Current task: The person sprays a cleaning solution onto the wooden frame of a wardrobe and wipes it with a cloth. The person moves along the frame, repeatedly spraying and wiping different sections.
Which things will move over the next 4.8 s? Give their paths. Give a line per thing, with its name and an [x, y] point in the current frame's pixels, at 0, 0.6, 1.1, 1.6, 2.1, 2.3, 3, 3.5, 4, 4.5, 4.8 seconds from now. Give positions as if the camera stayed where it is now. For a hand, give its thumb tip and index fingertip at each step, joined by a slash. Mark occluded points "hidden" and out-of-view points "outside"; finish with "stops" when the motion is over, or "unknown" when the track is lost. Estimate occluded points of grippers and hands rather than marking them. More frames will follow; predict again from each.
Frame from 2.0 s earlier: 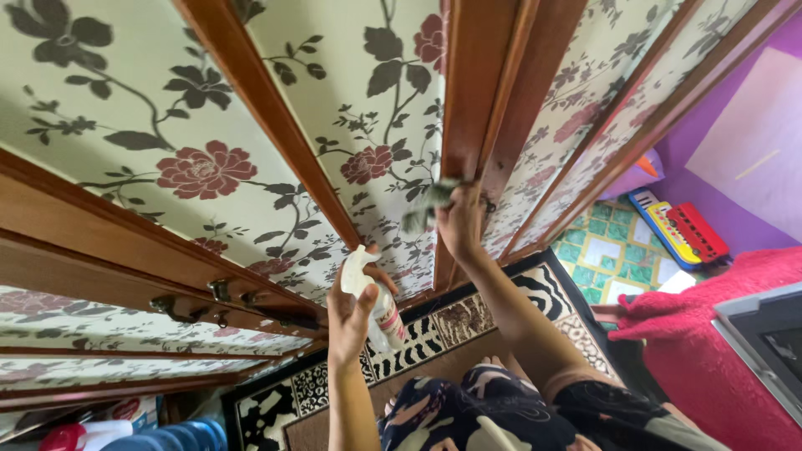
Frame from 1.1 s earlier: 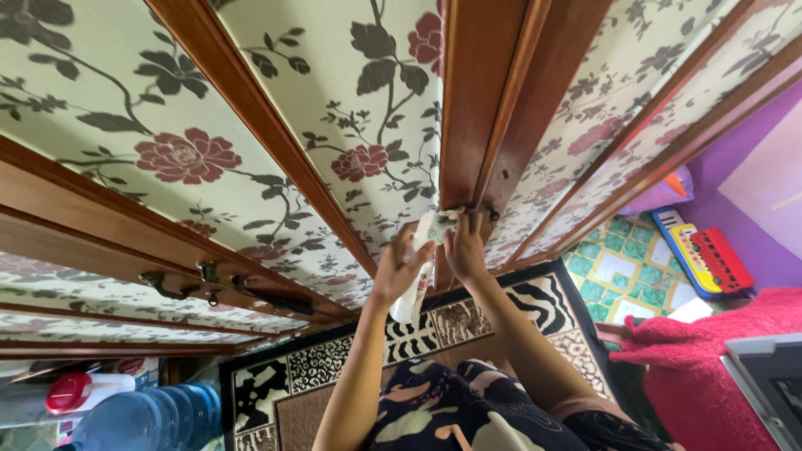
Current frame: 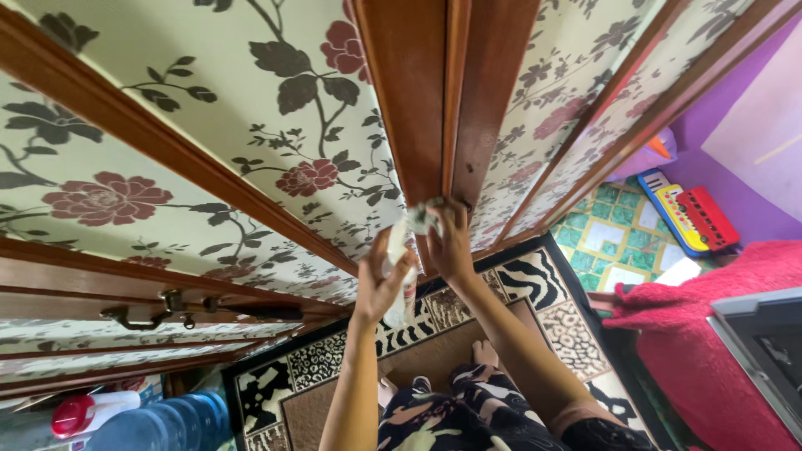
clear spray bottle with white nozzle: [401, 273] [398, 287] [416, 275] [435, 273] [443, 276] [444, 273] [433, 274] [436, 270] [429, 283] [413, 277] [402, 282]
gray-green cleaning cloth: [429, 215] [434, 227] [441, 145] [459, 215] [471, 187] [463, 207] [461, 174] [499, 100] [481, 202] [449, 188] [438, 221]
left hand: [411, 253]/[402, 225] [405, 262]/[398, 243] [419, 254]/[411, 232] [442, 254]/[430, 227] [450, 256]/[436, 228] [451, 253]/[441, 229] [441, 255]/[428, 227] [446, 249]/[430, 223] [436, 260]/[421, 230] [423, 257]/[405, 225] [414, 259]/[402, 232]
right hand: [431, 224]/[427, 207] [420, 245]/[411, 224] [436, 165]/[437, 143] [455, 225]/[438, 214] [469, 204]/[460, 179] [458, 231]/[450, 205] [458, 176]/[447, 179] [489, 126]/[479, 120] [478, 204]/[476, 197] [432, 213]/[426, 191] [431, 242]/[426, 224]

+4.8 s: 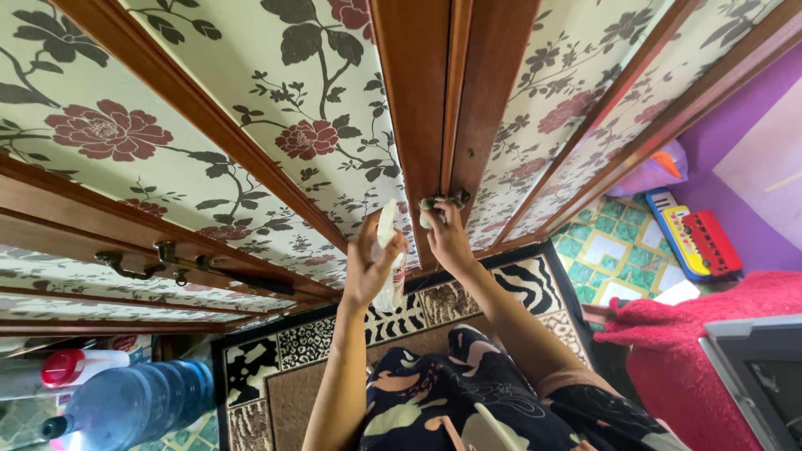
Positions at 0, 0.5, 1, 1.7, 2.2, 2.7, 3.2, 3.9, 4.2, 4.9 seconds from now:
clear spray bottle with white nozzle: [390, 257] [386, 249] [398, 261] [365, 276] [373, 270] [378, 265] [376, 272] [416, 276] [433, 285] [416, 314]
gray-green cleaning cloth: [436, 208] [428, 178] [435, 231] [432, 224] [428, 192] [436, 218] [440, 209] [473, 200] [494, 177] [480, 169]
left hand: [402, 235]/[395, 209] [395, 230]/[390, 201] [413, 231]/[405, 222] [368, 253]/[367, 233] [377, 250]/[373, 229] [387, 245]/[384, 225] [383, 254]/[382, 236] [424, 253]/[414, 232] [438, 259]/[428, 241] [418, 293]/[410, 272]
right hand: [428, 228]/[424, 209] [415, 185]/[410, 173] [434, 245]/[428, 231] [427, 224]/[425, 219] [428, 198]/[431, 187] [433, 218]/[437, 207] [424, 208]/[421, 204] [480, 202]/[478, 193] [496, 172]/[497, 167] [480, 162]/[477, 155]

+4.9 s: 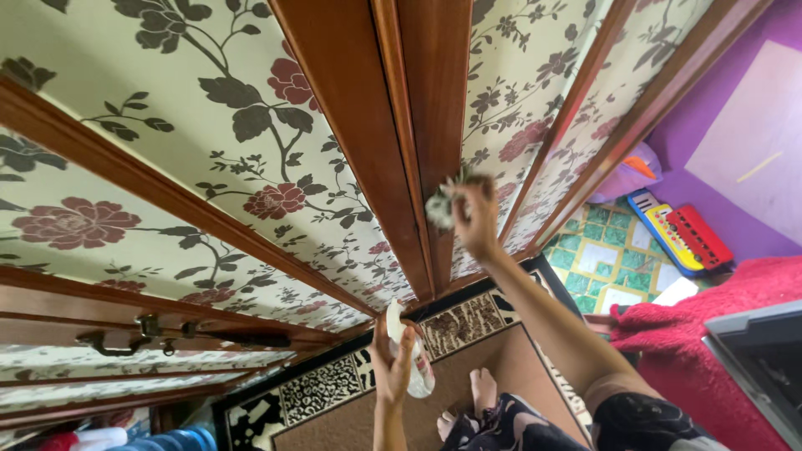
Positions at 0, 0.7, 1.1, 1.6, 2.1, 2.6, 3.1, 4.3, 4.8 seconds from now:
clear spray bottle with white nozzle: [411, 351] [432, 347] [455, 323] [458, 323] [456, 324] [444, 337] [427, 353] [429, 365] [449, 348]
gray-green cleaning cloth: [454, 200] [445, 195] [454, 53] [459, 208] [465, 231] [440, 253] [419, 265] [437, 273] [466, 239]
left hand: [409, 330]/[401, 309] [432, 326]/[418, 300] [456, 301]/[437, 279] [456, 304]/[439, 289] [455, 311]/[442, 298] [443, 322]/[430, 312] [427, 340]/[410, 327] [430, 351]/[413, 340] [452, 336]/[434, 319]
right hand: [453, 194]/[448, 188] [437, 204]/[438, 194] [450, 73]/[451, 55] [460, 210]/[458, 200] [466, 240]/[465, 231] [442, 264]/[436, 251] [414, 283]/[397, 275] [449, 277]/[431, 277] [471, 254]/[468, 239]

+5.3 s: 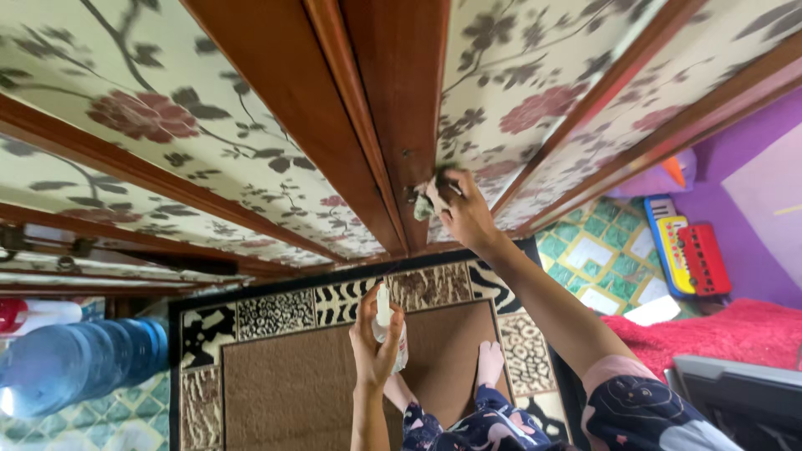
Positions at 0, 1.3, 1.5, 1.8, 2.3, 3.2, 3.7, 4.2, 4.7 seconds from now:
clear spray bottle with white nozzle: [390, 327] [361, 304] [348, 322] [343, 346] [437, 300] [548, 241] [648, 143] [609, 137] [582, 171]
gray-green cleaning cloth: [435, 194] outside [475, 125] [560, 121] outside [695, 40] [575, 173] outside [626, 47]
left hand: [398, 312]/[381, 286] [371, 287]/[358, 238] [362, 302]/[350, 245] [354, 329]/[351, 268] [455, 279]/[439, 220] [573, 214]/[552, 176] [700, 101]/[681, 69] [651, 71]/[627, 53] [623, 121]/[599, 84]
right hand: [438, 206]/[439, 189] [467, 49]/outside [445, 164]/[469, 124] [510, 140]/[564, 103] [647, 33]/outside [651, 65]/[689, 36] [553, 192]/[557, 173] outside [565, 89]/[575, 43]

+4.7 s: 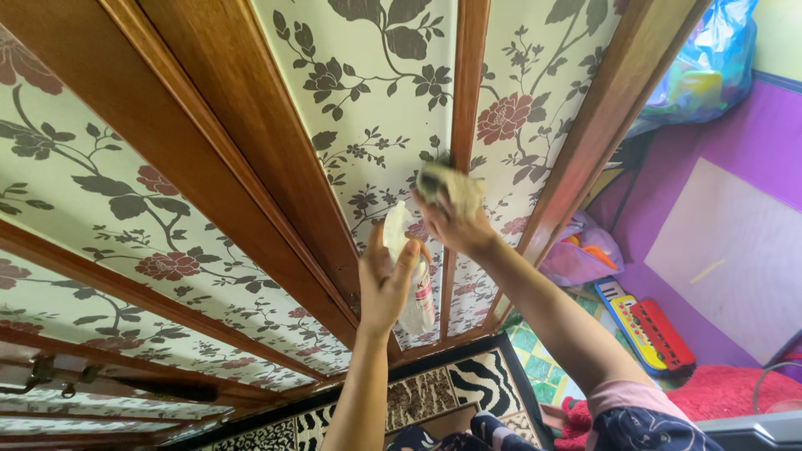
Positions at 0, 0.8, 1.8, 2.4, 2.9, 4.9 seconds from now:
clear spray bottle with white nozzle: [410, 269] [417, 272] [402, 234] [379, 251] [310, 300] outside
gray-green cleaning cloth: [449, 188] [515, 20] hidden [429, 85] outside hidden
left hand: [416, 241]/[412, 220] [422, 244]/[420, 226] [406, 207]/[403, 179] [380, 224]/[379, 195] [301, 272]/[303, 239] [25, 438]/[57, 386]
right hand: [426, 214]/[415, 192] [451, 74]/[474, 26] unknown

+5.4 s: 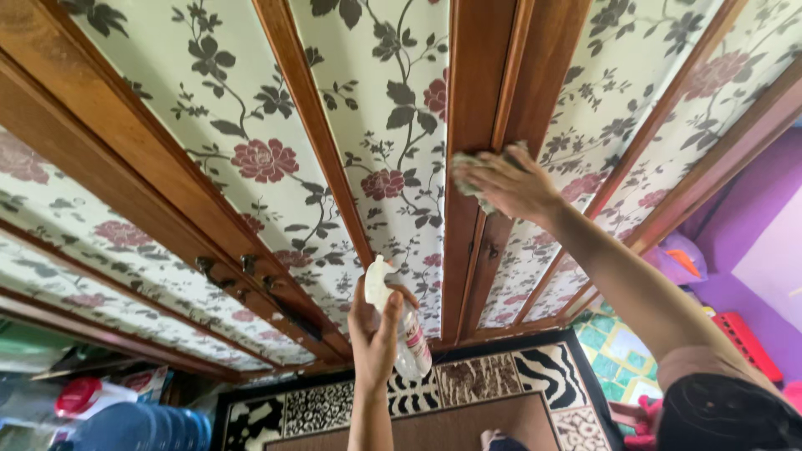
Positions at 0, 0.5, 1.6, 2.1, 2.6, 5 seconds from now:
clear spray bottle with white nozzle: [401, 321] [419, 288] [377, 283] [347, 299] [306, 325] [228, 348]
gray-green cleaning cloth: [482, 175] [508, 15] hidden [386, 61] [339, 78] hidden
left hand: [396, 293]/[394, 268] [419, 260]/[414, 239] [376, 259]/[374, 239] [348, 276]/[344, 250] [299, 303]/[304, 275] [215, 315]/[234, 276]
right hand: [478, 198]/[458, 171] outside unknown

